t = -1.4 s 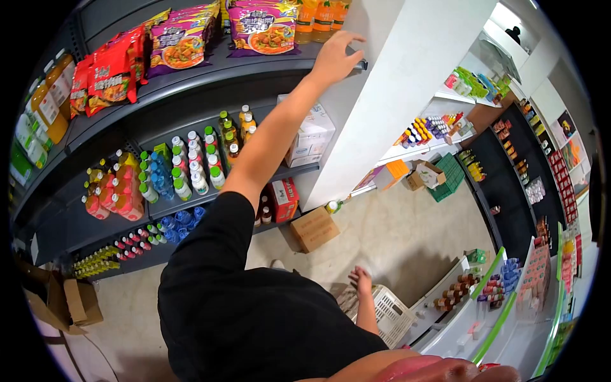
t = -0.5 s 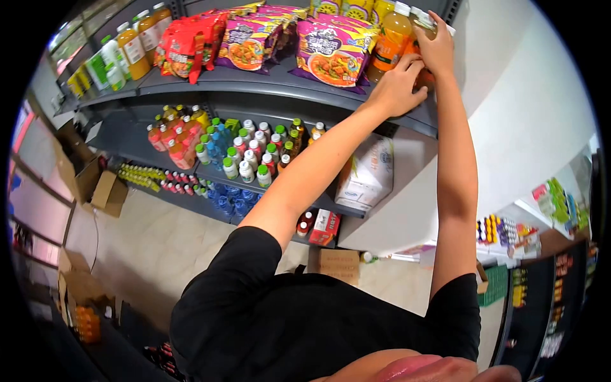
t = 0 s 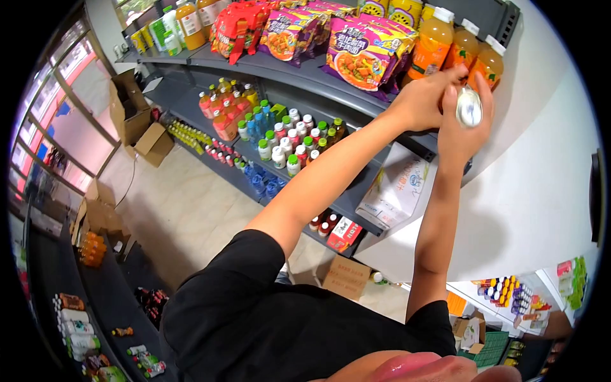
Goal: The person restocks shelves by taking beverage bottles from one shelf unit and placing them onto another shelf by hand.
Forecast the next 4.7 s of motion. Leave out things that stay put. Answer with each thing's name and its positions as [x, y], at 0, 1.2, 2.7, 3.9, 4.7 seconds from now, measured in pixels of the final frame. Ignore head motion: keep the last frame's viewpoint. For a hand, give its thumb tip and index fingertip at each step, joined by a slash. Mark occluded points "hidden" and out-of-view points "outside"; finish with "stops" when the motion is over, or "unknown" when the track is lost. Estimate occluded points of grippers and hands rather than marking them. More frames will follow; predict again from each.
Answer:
orange juice bottle with white cap: [466, 101] [176, 271] [123, 227] [71, 261] [61, 293]
left hand: [458, 114]/[460, 78] [182, 280]/[177, 271] [122, 227]/[119, 227] [71, 257]/[69, 261] [61, 284]/[59, 295]
right hand: [448, 85]/[473, 77] [177, 268]/[173, 263] [124, 218]/[126, 220] [68, 259]/[65, 257] [62, 290]/[57, 291]

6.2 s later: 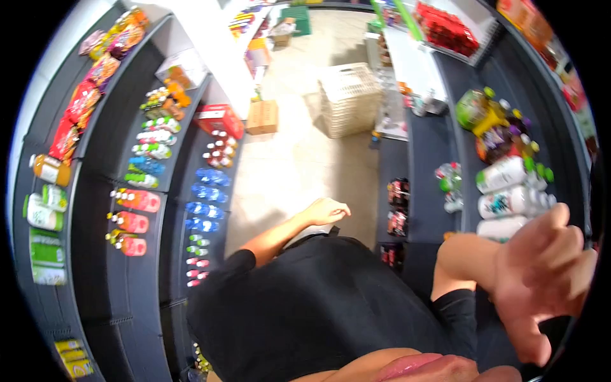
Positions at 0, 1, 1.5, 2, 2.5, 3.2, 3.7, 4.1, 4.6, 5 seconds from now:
orange juice bottle with white cap: hidden hidden [142, 18] [142, 18] [138, 25] [134, 19] [166, 8] [229, 74] [260, 122] [271, 179]
left hand: [344, 216]/[348, 215] [295, 120]/[299, 119] [252, 136]/[251, 137] [205, 41]/[202, 39] [151, 16]/[140, 16] [148, 23]/[138, 25] [176, 11]/[162, 11] [245, 77]/[228, 83] [273, 111]/[263, 129] [283, 163]/[278, 186]
right hand: [531, 350]/[557, 309] outside outside [287, 63]/[285, 64] [260, 45]/[259, 45] [138, 18]/[137, 11] [171, 11]/[166, 6] [236, 72]/[228, 76] [265, 115]/[260, 124] [276, 170]/[274, 182]

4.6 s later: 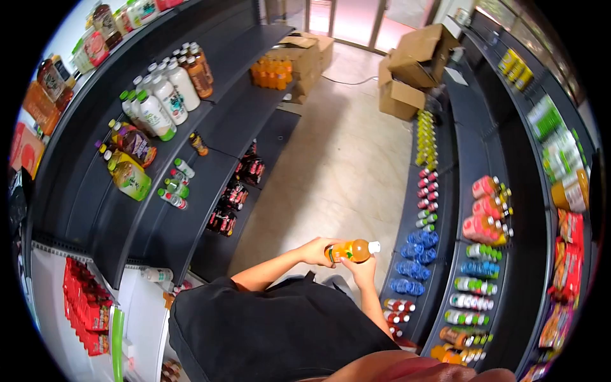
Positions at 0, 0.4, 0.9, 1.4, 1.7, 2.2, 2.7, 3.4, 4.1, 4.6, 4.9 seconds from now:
orange juice bottle with white cap: [350, 251] [347, 187] [314, 88] [252, 43] [227, 36] [215, 34] [213, 36] hidden hidden hidden hidden
left hand: [333, 267]/[347, 245] [332, 208]/[341, 187] [316, 115]/[309, 105] [259, 70]/[247, 63] [239, 68]/[224, 65] [225, 69]/[210, 68] [228, 72]/[227, 69] [354, 195]/[360, 198] [357, 194]/[358, 197] [357, 276]/[359, 274] [360, 269]/[364, 265]
right hand: [343, 258]/[350, 249] [340, 199]/[344, 190] [315, 107]/[315, 99] [256, 69]/[255, 62] [229, 59]/[229, 53] [214, 63]/[211, 57] [214, 67]/[211, 63] [258, 155]/[259, 152] [277, 216]/[277, 216] [274, 291]/[274, 289] [309, 343]/[310, 342]

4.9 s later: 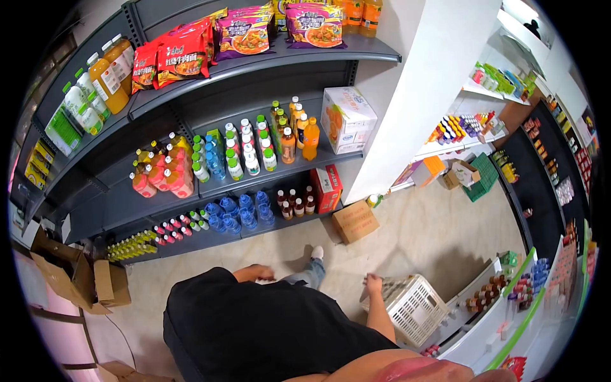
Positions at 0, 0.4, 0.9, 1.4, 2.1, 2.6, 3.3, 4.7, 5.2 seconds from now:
orange juice bottle with white cap: [341, 11] [341, 11] [341, 11] [345, 13] [384, 51] [352, 153] [264, 298] outside outside
left hand: [275, 283]/[269, 282] [286, 266]/[280, 267] [310, 210]/[306, 213] [334, 190]/[333, 192] [393, 58]/[388, 41] [358, 153]/[352, 140] [274, 296]/[254, 305] outside outside
right hand: [367, 274]/[365, 273] [380, 150]/[375, 151] [372, 13]/[372, 5] outside [393, 65]/[405, 56] [367, 155]/[365, 140] [262, 300]/[251, 298] outside outside

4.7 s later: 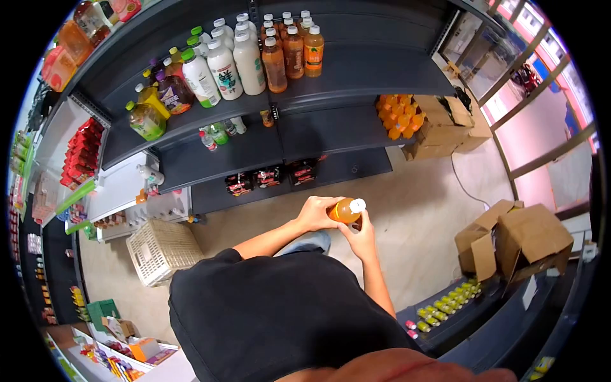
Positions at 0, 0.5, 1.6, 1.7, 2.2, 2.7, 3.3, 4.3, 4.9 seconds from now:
orange juice bottle with white cap: [345, 210] [376, 111] [323, 30] [322, 29] [321, 32] hidden hidden hidden hidden
left hand: [343, 223]/[347, 198] [369, 115]/[369, 94] [344, 54]/[319, 39] [344, 56]/[325, 43] [344, 122]/[340, 115] [263, 237]/[251, 232] [182, 309]/[176, 308] outside outside
right hand: [340, 224]/[355, 204] [366, 115]/[377, 104] [321, 28]/[325, 22] [322, 28]/[325, 21] [321, 31]/[326, 25] [250, 112]/[248, 114] [124, 238]/[128, 243] outside unknown

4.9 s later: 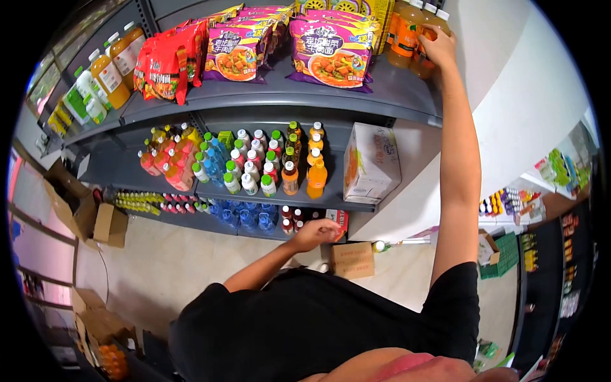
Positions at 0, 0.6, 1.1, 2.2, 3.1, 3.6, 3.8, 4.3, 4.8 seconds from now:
orange juice bottle with white cap: [430, 45] [445, 65] [435, 53] [418, 192] [199, 282] [154, 295] [127, 284] [108, 315] [103, 361]
left hand: [332, 234]/[338, 229] [430, 100]/[428, 54] [424, 90]/[413, 59] [400, 153]/[408, 148] [212, 299]/[193, 287] [166, 309]/[150, 303] [135, 300]/[122, 293] [118, 321]/[110, 323] [113, 363]/[108, 369]
right hand: [418, 35]/[424, 24] [434, 67]/[442, 58] [419, 62]/[425, 55] [392, 160]/[409, 143] [210, 289]/[202, 281] [163, 297]/[160, 295] [140, 288]/[135, 284] [118, 314]/[116, 314] [112, 359]/[108, 360]

